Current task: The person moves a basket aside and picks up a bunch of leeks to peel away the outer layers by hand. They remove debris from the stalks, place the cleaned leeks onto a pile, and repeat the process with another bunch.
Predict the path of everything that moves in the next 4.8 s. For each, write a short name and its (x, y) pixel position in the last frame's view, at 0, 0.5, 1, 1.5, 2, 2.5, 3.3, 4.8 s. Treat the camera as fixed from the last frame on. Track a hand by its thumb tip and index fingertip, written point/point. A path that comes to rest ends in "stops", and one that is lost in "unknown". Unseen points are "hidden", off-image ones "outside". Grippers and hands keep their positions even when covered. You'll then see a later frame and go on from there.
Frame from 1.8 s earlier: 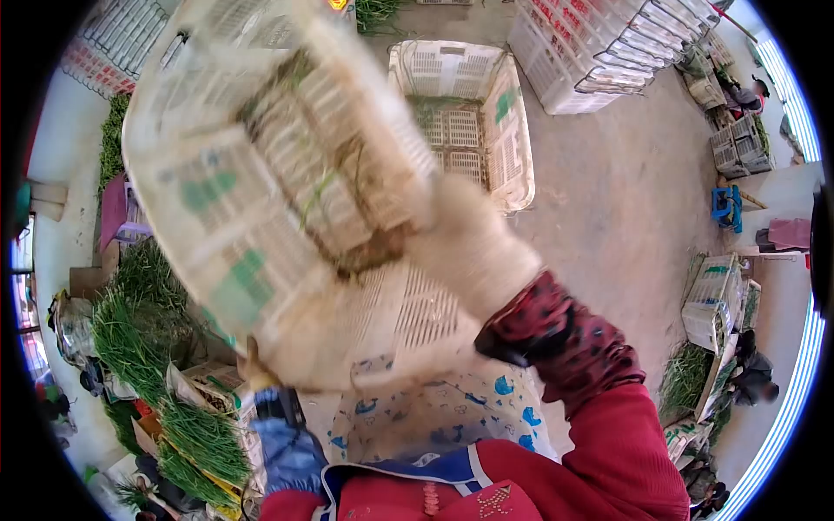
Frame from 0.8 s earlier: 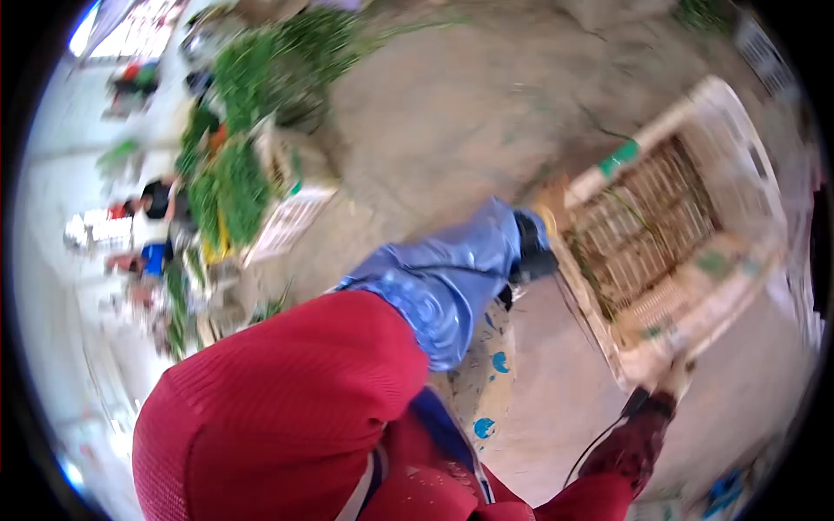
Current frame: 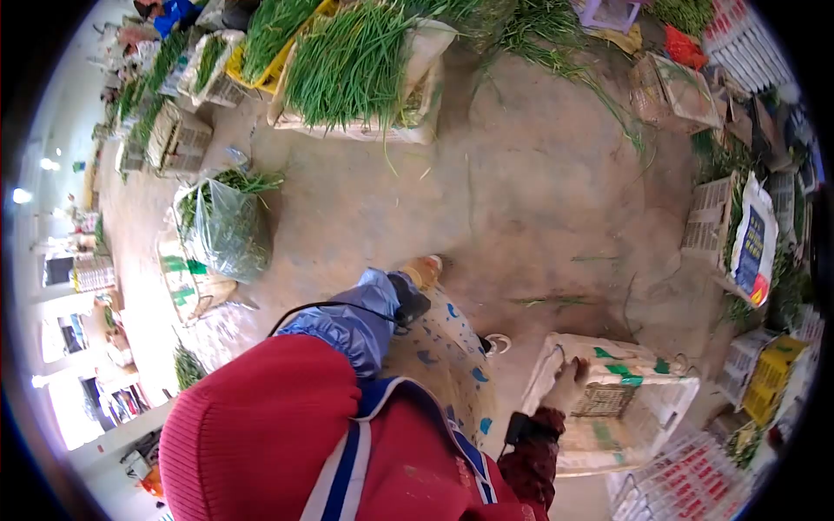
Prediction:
white crate full of leeks: (358, 76) (358, 76) (358, 76) (374, 79) (377, 94) (428, 89) (450, 83) (481, 80)
left hand: (432, 269)/(432, 271) (421, 157)/(429, 159) (439, 112)/(449, 112) (422, 90)/(426, 89) (410, 114)/(414, 113) (470, 132)/(477, 130) (538, 132)/(537, 130) (557, 125)/(556, 117)
right hand: (572, 366)/(578, 358) (560, 166)/(561, 165) (480, 69)/(485, 77) (429, 61)/(432, 65) (426, 67)/(426, 70) (488, 90)/(486, 92) (538, 99)/(532, 99) (557, 78)/(555, 84)

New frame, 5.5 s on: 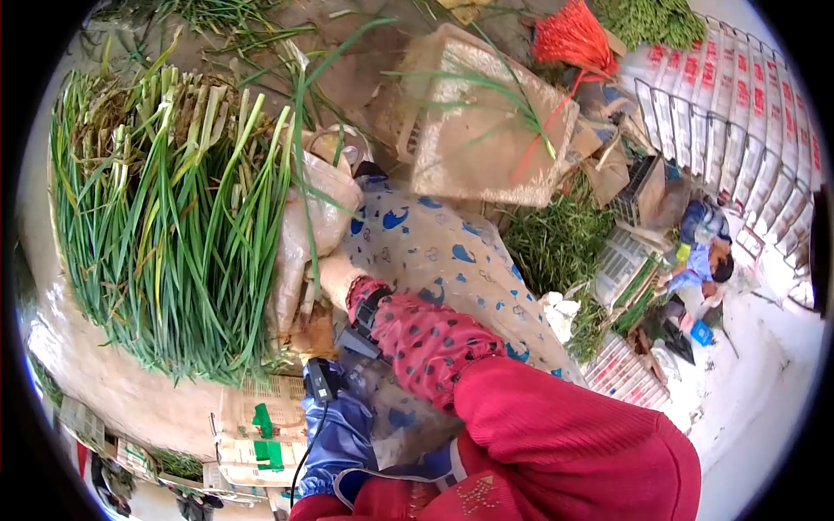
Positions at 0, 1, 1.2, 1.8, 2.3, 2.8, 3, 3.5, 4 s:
white crate full of leeks: (189, 221) (195, 192) (228, 200) stops
left hand: (292, 313)/(295, 296) (333, 288)/(342, 277) (323, 313)/(332, 298) (305, 186)/(295, 158) unknown
right hand: (313, 271)/(311, 264) (373, 214)/(384, 199) (475, 160)/(471, 166) (551, 278)/(543, 277) (577, 284)/(571, 276) (558, 308)/(555, 302) (566, 289)/(566, 282) (603, 178)/(594, 176) (585, 146)/(572, 147)

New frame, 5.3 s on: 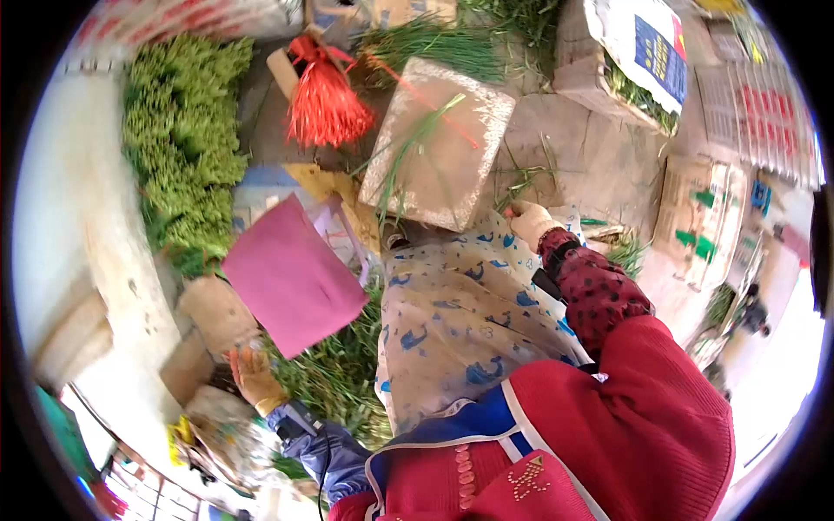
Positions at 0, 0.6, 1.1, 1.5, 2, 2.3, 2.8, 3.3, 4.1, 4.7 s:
single leek stalk: (417, 137) (417, 137) (417, 137) (417, 103) (487, 200) (506, 243) (504, 267) (504, 358) (465, 429) (494, 353)
left hand: (237, 361)/(232, 350) (286, 182)/(280, 171) (416, 152)/(415, 139) (418, 108)/(410, 102) (492, 201)/(490, 197) (505, 239)/(505, 236) (511, 245)/(517, 244) (501, 348)/(528, 344) (454, 422)/(460, 419) (498, 362)/(508, 360)
right hand: (511, 215)/(513, 210) (471, 311)/(468, 303) (423, 395)/(423, 391) (460, 337)/(460, 332) (520, 249)/(524, 241) (512, 252)/(515, 240) (509, 270)/(515, 261) (505, 366)/(512, 358) (466, 443)/(466, 440) (494, 491)/(501, 495)

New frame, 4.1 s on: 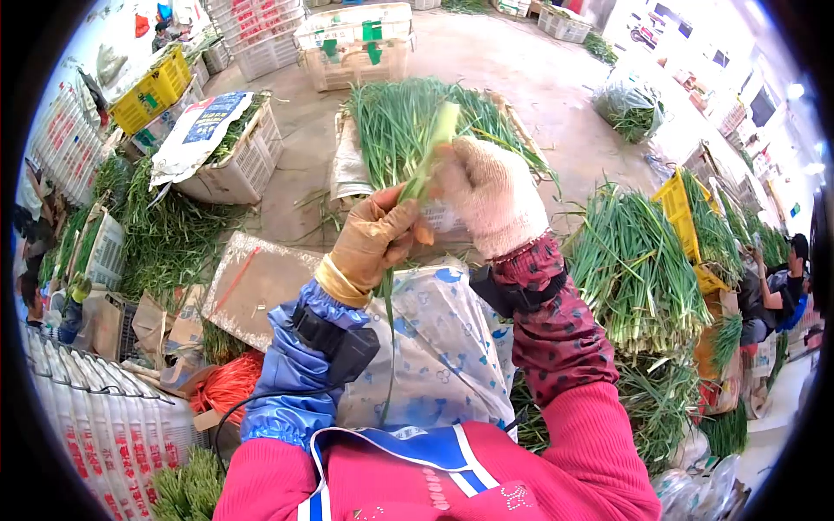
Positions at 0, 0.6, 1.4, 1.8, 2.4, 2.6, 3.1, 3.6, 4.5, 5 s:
single leek stalk: (420, 176) (323, 185) (298, 204) (361, 218) (280, 237) (268, 248) (262, 271) (286, 273) stops
red plastic tie strip: (236, 283) (236, 283) (236, 283) (236, 283) (251, 268) (253, 278) stops
left hand: (413, 201)/(430, 197) (323, 175)/(331, 166) (251, 180)/(263, 167) (215, 251)/(213, 244) (255, 281)/(248, 282) (257, 293)/(243, 296) (269, 324)/(257, 321) (285, 227)/(284, 219) (430, 150)/(398, 151) (412, 170)/(398, 142)
right hand: (442, 161)/(453, 168) (595, 81)/(601, 70) (332, 217)/(329, 205) (388, 210)/(381, 202) (304, 229)/(302, 224) (290, 243)/(289, 236) (281, 261)/(279, 256) (450, 177)/(454, 168) (493, 135)/(496, 132) (474, 224)/(478, 206)

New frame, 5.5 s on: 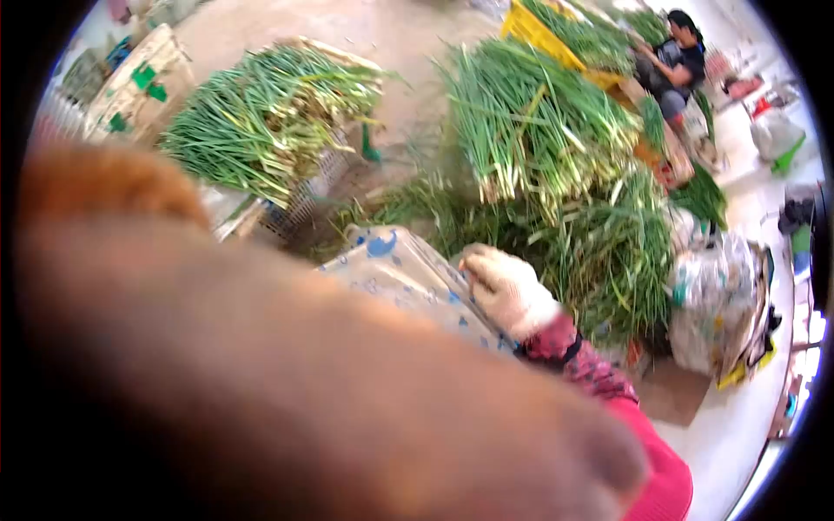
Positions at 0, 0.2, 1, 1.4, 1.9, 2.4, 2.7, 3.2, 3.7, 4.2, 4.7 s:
left hand: (573, 351)/(605, 281) (526, 426)/(573, 314) (502, 181)/(496, 175) (498, 178)/(498, 176) (494, 180)/(495, 176) (492, 183)/(490, 178) (494, 196)/(488, 174) (486, 142)/(507, 157) (494, 165)/(493, 165) (485, 159)/(486, 159) (479, 157)/(482, 160)
right hand: (476, 281)/(470, 268) (477, 271)/(465, 256) (521, 166)/(526, 171) (538, 174)/(532, 181) (519, 186)/(525, 190) (527, 176)/(531, 170) (492, 166)/(489, 159) (496, 171)/(493, 167) (493, 206)/(494, 200) (476, 197)/(484, 184) (484, 186)/(490, 183)

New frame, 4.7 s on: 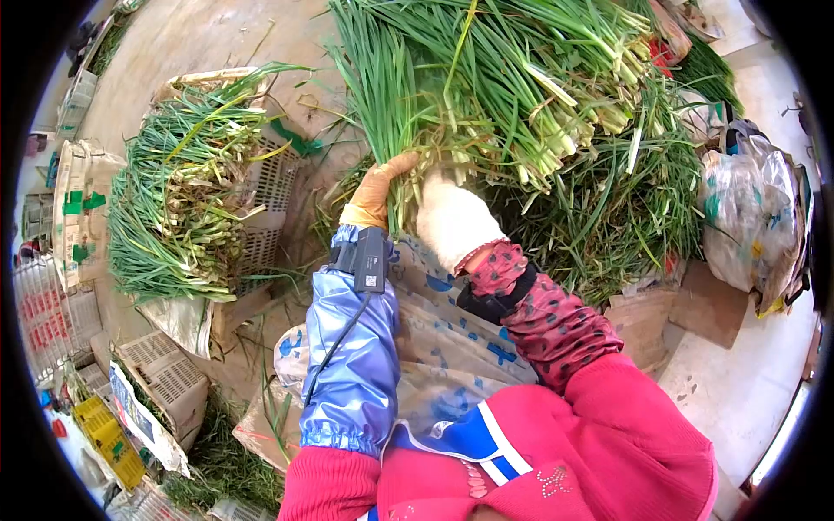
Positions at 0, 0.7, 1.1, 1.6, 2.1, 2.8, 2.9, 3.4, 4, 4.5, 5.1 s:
bunch of leeks: (387, 117) (371, 124) (361, 109) (186, 113) (222, 99) (324, 139) (307, 175) (298, 192) (367, 386) (365, 345) (377, 380)
left hand: (413, 154)/(421, 150) (396, 157)/(411, 153) (396, 154)/(395, 147) (255, 152)/(274, 129) (317, 243)/(303, 181) (293, 171)/(308, 163) (304, 183)/(316, 177) (325, 219)/(311, 206) (337, 289)/(389, 284) (413, 427)/(418, 388) (390, 453)/(377, 427)
right hand: (431, 202)/(442, 185) (452, 130)/(449, 124) (434, 155)/(432, 148) (435, 163)/(436, 152) (306, 180)/(268, 122) (311, 200)/(295, 176) (315, 203)/(304, 171) (294, 186)/(280, 171) (357, 413)/(336, 407) (407, 358)/(390, 365) (463, 246)/(469, 220)

